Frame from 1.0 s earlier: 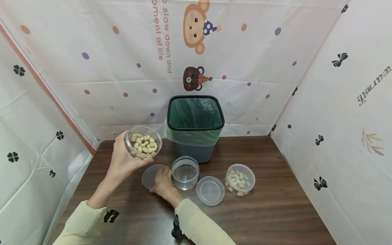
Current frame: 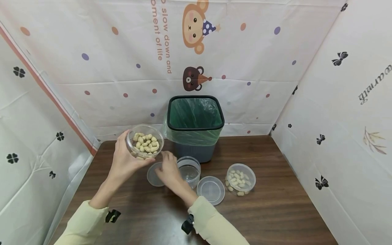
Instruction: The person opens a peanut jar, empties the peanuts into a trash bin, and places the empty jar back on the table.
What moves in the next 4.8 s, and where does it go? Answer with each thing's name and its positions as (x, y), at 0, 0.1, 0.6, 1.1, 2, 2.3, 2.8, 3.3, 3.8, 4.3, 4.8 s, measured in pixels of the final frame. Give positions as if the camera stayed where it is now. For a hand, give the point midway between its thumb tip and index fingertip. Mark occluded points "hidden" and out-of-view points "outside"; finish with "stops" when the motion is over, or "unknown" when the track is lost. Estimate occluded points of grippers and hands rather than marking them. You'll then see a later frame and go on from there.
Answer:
clear plastic peanut jar: (145, 143) (145, 143) (146, 143) (148, 142) (152, 136) (155, 128) (164, 112) (178, 106) (185, 105) (186, 106) (188, 107)
left hand: (141, 146) (141, 146) (142, 145) (144, 144) (148, 138) (152, 130) (161, 113) (172, 102) (181, 98) (184, 98) (184, 104)
right hand: (160, 162) (168, 155) (210, 136) (227, 122) (224, 122) stops

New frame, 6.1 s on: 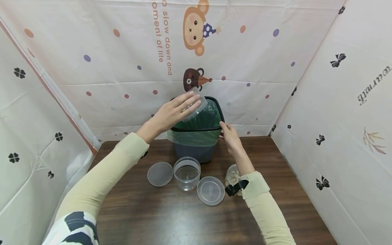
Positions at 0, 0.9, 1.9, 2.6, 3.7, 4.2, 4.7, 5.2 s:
clear plastic peanut jar: (194, 105) (189, 111) (145, 113) (134, 151) (135, 175) stops
left hand: (192, 105) (187, 111) (142, 115) (130, 153) (130, 179) (132, 171) (180, 172) (229, 181)
right hand: (223, 122) (223, 122) (229, 123) (212, 159) (210, 164) (223, 164) (241, 164) (246, 162)

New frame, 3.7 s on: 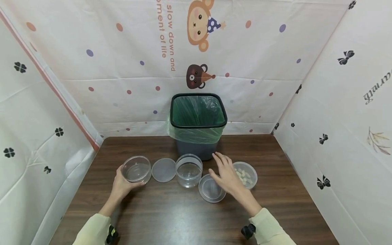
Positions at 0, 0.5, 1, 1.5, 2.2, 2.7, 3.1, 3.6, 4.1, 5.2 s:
clear plastic peanut jar: (244, 178) (244, 178) (244, 178) (244, 178) (242, 179) (246, 176) (245, 176) (237, 172) (221, 168) (191, 166)
round translucent plastic lid: (245, 174) (245, 174) (245, 174) (245, 174) (243, 175) (248, 172) (247, 173) (240, 168) (224, 165) (196, 163)
left hand: (132, 175) (134, 167) (182, 170) (231, 180) (239, 178) (247, 177) (247, 175) (239, 171) (224, 167) (195, 164)
right hand: (212, 162) (225, 162) (244, 162) (249, 160) stops

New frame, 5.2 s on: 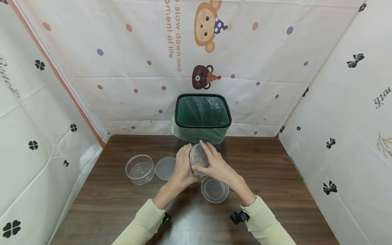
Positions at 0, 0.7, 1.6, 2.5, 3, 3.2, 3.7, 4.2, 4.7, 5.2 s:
round translucent plastic lid: (199, 159) (193, 163) (194, 159) (220, 157) (238, 161) (243, 164) (254, 164) (257, 168) (252, 168) (252, 168)
left hand: (199, 163) (194, 165) (193, 160) (188, 162) stops
right hand: (198, 155) (189, 169) (193, 157) (219, 158) (241, 162) (249, 164) (261, 164) (264, 172) (256, 160) (240, 126)

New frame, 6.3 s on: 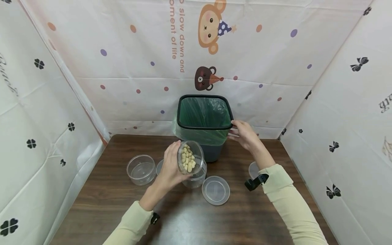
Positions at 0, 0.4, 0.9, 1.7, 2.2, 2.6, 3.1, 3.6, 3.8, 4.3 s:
clear plastic peanut jar: (190, 159) (181, 147) (171, 124) (184, 104) (192, 104) (194, 104) (196, 101) stops
left hand: (187, 161) (177, 149) (167, 126) (179, 102) (190, 97) (192, 96) (195, 99) (193, 97) (194, 96) (197, 103)

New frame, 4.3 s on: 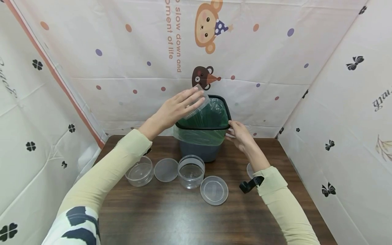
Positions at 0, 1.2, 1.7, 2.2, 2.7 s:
clear plastic peanut jar: (196, 103) (190, 105) (180, 105) (185, 126) (200, 156)
left hand: (195, 103) (186, 100) (176, 108) (182, 129) (199, 159)
right hand: (232, 121) (232, 121) (234, 127) (233, 149) (244, 160)

